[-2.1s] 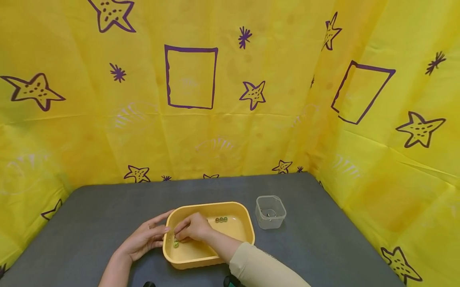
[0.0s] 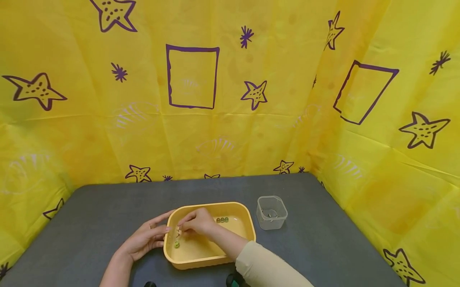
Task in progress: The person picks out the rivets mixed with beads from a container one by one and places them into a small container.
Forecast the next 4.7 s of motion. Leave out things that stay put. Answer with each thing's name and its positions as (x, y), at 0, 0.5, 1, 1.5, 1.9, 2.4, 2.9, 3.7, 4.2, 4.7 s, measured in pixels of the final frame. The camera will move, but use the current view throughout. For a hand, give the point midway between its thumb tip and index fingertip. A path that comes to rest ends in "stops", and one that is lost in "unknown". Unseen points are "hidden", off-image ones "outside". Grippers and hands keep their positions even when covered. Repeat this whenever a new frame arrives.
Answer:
small metal rivet: (178, 228) (185, 220) (196, 214) (207, 208) (216, 204) (229, 196) (244, 192) (268, 189) (273, 194) hidden
right hand: (175, 229) (182, 220) (191, 214) (203, 207) (212, 204) (226, 195) (242, 191) (266, 188) (272, 192) (272, 193)

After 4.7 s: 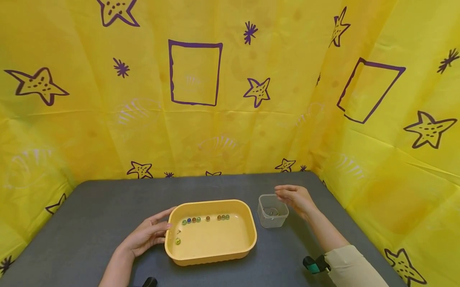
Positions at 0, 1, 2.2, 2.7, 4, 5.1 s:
right hand: (274, 192) (268, 195) (246, 196) (233, 200) (194, 211) (173, 222)

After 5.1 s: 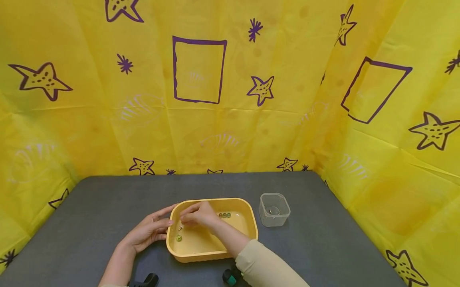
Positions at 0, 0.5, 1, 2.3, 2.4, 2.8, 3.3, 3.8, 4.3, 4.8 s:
right hand: (175, 220) (175, 227) (176, 231) (179, 231) (178, 232) (176, 234) (177, 234) (177, 232) (177, 228) (177, 223)

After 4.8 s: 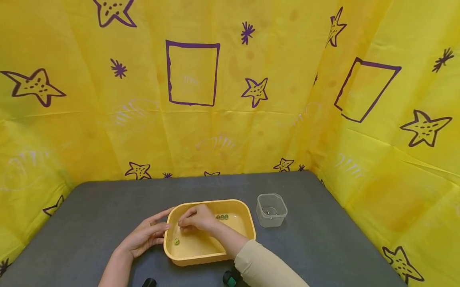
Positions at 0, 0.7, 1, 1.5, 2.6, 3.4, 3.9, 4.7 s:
small metal rivet: (179, 226) (185, 219) (189, 216) (200, 212) (223, 198) (247, 194) (264, 192) (273, 195)
right hand: (174, 226) (180, 218) (185, 216) (195, 212) (220, 197) (245, 193) (262, 190) (272, 193)

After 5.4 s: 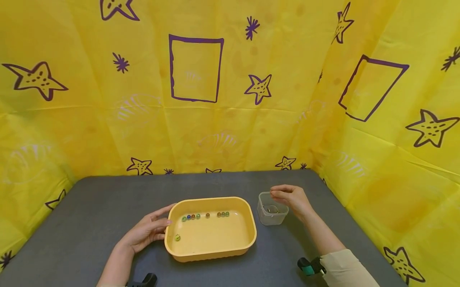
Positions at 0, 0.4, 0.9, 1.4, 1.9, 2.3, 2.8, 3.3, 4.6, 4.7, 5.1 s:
right hand: (270, 192) (266, 189) (257, 190) (243, 194) (224, 196) (210, 199) (191, 207) (176, 214) (171, 232) stops

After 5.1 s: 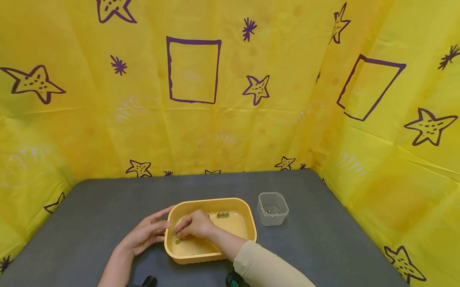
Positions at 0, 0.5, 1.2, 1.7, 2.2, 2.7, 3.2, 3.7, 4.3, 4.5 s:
small metal rivet: hidden hidden (176, 239) (177, 236) (179, 222) (185, 216) (197, 211) (206, 206) (217, 201) (221, 200)
right hand: (171, 237) (171, 238) (171, 240) (171, 237) (175, 222) (181, 215) (193, 209) (202, 205) (214, 200) (218, 199)

